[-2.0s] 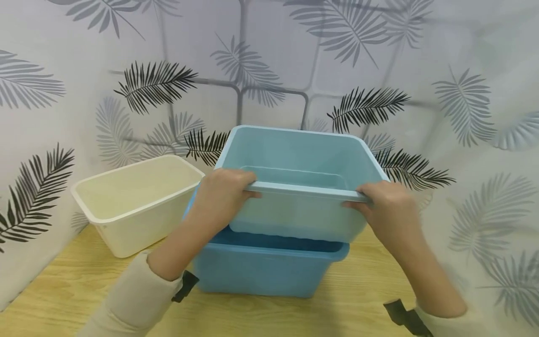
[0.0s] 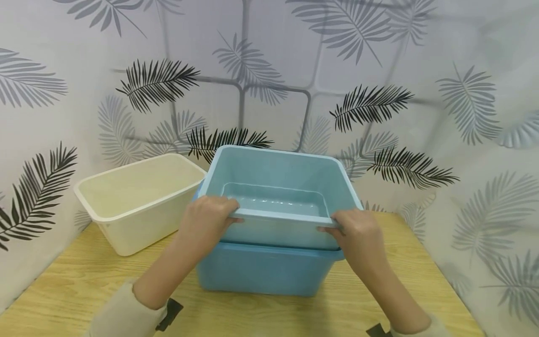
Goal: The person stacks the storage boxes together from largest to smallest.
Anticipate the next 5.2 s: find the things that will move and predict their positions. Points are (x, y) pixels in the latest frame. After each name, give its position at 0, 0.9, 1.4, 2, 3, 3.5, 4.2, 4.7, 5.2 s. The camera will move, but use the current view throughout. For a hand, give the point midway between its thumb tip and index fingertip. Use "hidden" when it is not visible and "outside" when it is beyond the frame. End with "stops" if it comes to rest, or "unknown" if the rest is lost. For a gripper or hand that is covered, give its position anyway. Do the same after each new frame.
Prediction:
light blue storage box: (280, 200) (274, 206) (272, 210) (272, 212) (270, 211) (273, 210) stops
left hand: (242, 216) (239, 226) (236, 231) (234, 236) (236, 236) (239, 234) (217, 214) (172, 214) (150, 210)
right hand: (324, 222) (315, 232) (311, 237) (310, 231) (305, 239) (309, 237) (302, 231) (262, 228) (211, 224)

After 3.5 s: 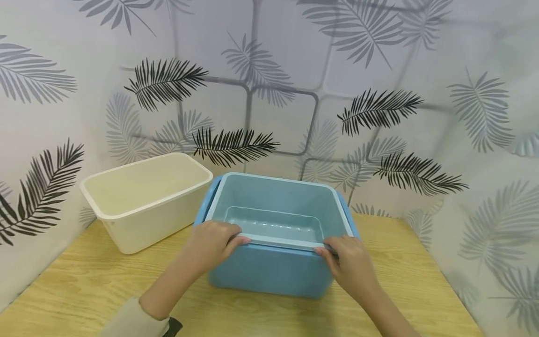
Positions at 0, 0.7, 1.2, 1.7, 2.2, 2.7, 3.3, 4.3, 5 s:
cream white storage box: (147, 199) (147, 199) (147, 199) (147, 199) (147, 199) (147, 199) (140, 208) (129, 219) (128, 225)
left hand: (244, 237) (222, 215) (177, 214) (155, 209) (154, 212) (151, 216) (142, 225) (118, 233) (108, 236)
right hand: (315, 241) (308, 235) (269, 231) (217, 225) (171, 224) (170, 224) (174, 223) (171, 229) (163, 242)

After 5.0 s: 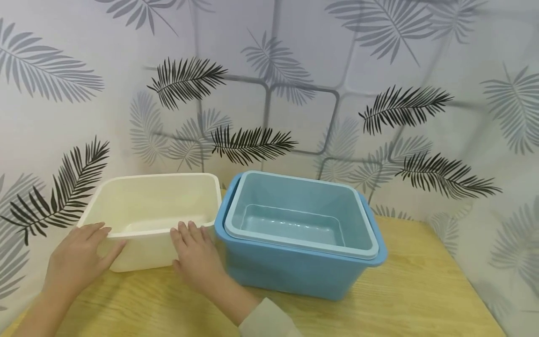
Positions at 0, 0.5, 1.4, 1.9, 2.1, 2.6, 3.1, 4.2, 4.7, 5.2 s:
cream white storage box: (152, 221) (151, 221) (145, 231) (135, 230) (131, 226) (132, 214) (137, 201) (138, 166) (154, 164) (172, 164)
left hand: (132, 230) (143, 233) (120, 250) (106, 246) (102, 242) (100, 226) (101, 208) (98, 174) (113, 169) (131, 165)
right hand: (183, 238) (193, 224) (193, 238) (186, 236) (184, 232) (187, 216) (192, 203) (197, 172) (211, 172) (224, 171)

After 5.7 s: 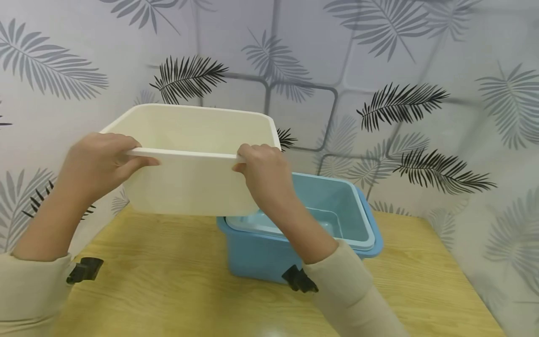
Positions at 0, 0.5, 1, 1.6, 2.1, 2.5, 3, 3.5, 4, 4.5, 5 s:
cream white storage box: (195, 159) (212, 160) (236, 159) (261, 161) (289, 164) (305, 168) (313, 178) (314, 185) (310, 190) (307, 194) (305, 198)
left hand: (157, 160) (177, 161) (200, 161) (227, 165) (252, 168) (270, 171) (280, 177) (281, 188) (278, 196) (276, 204) (278, 210)
right hand: (241, 167) (258, 169) (279, 171) (303, 173) (330, 176) (346, 181) (354, 189) (352, 196) (349, 204) (345, 211) (343, 218)

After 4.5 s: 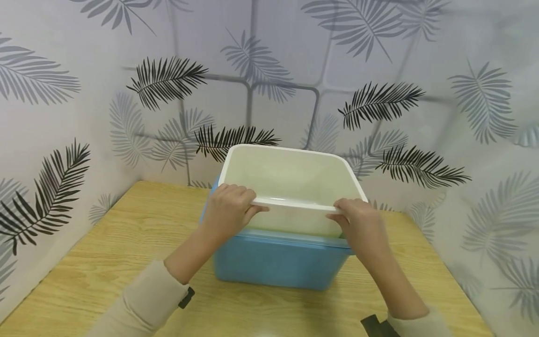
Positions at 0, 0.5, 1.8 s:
left hand: (259, 205) (261, 212) (259, 222)
right hand: (328, 210) (326, 217) (318, 225)

